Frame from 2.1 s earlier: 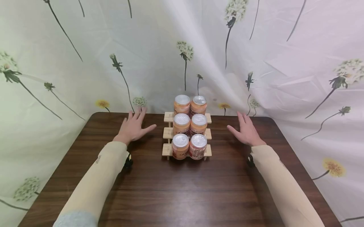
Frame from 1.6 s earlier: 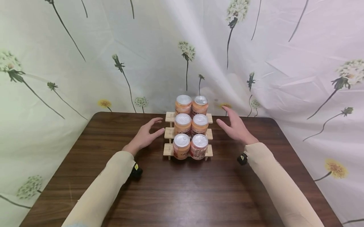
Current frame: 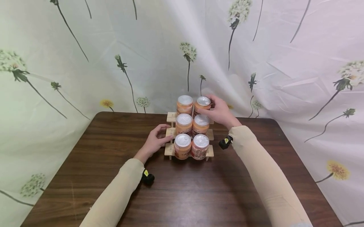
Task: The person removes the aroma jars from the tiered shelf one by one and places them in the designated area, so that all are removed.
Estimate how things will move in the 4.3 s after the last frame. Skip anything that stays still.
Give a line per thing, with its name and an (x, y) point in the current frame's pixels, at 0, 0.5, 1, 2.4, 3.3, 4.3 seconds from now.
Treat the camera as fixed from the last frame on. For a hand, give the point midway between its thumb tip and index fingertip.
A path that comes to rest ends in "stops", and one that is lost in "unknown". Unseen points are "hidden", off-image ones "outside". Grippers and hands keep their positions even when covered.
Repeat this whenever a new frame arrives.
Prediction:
orange jar with silver lid: (202, 105) (215, 107) (230, 116) (223, 131) stops
right hand: (193, 104) (206, 104) (222, 111) (216, 127) (205, 106) (177, 103)

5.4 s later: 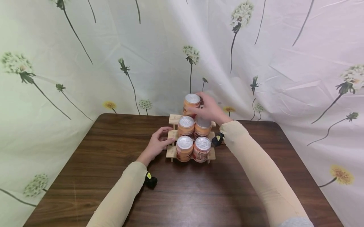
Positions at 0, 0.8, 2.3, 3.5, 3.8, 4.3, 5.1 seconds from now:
orange jar with silver lid: (192, 105) (225, 106) (243, 129) (241, 136) stops
right hand: (182, 103) (216, 102) (236, 124) (235, 132) (237, 127) (222, 116) (193, 124)

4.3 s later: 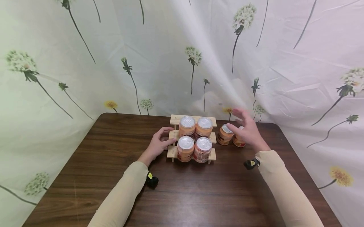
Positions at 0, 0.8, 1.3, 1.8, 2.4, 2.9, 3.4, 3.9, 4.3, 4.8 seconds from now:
orange jar with silver lid: (204, 127) (204, 127) (204, 127) (209, 128) (223, 126) (232, 134) (232, 143) (231, 149) stops
right hand: (223, 117) (195, 125) (195, 125) (200, 125) (215, 120) (224, 129) (224, 139) (223, 145) stops

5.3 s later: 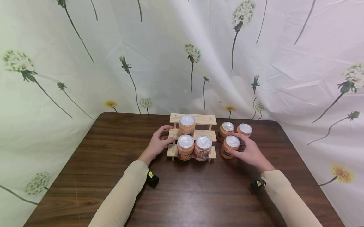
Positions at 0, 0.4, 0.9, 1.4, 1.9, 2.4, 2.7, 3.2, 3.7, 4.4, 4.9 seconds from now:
orange jar with silver lid: (187, 125) (187, 125) (187, 125) (187, 125) (187, 125) (187, 125) (191, 124) (201, 120) (224, 119) (255, 126) (255, 138)
right hand: (222, 142) (226, 129) (203, 122) (183, 121) (178, 123) (178, 124) (181, 121) (192, 116) (215, 114) (247, 122) (247, 135)

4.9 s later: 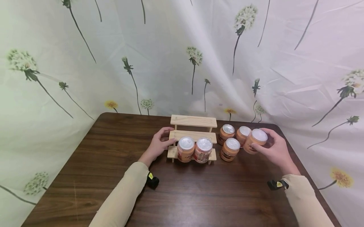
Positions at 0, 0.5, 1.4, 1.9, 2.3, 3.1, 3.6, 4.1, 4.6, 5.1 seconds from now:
orange jar with silver lid: (255, 141) (249, 150) stops
orange jar with silver lid: (203, 151) (203, 151) (203, 151) (203, 151) (203, 151) (203, 150) (203, 150) (206, 151) (215, 155) (226, 164)
right hand: (248, 137) (241, 147) (241, 145) (238, 137) (221, 136) (197, 146) (194, 148) (197, 149) (207, 153) (218, 162)

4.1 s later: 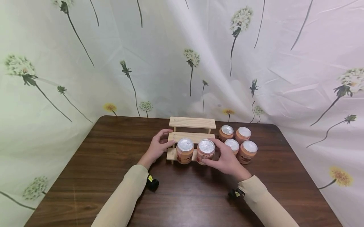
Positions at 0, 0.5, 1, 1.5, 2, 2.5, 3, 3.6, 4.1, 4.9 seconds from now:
orange jar with silver lid: (205, 152) (214, 156) (225, 165) (232, 167) (233, 168) stops
right hand: (196, 150) (206, 154) (217, 164) (224, 166) (226, 166) (226, 166) (232, 160) (216, 154) (186, 152) (176, 147)

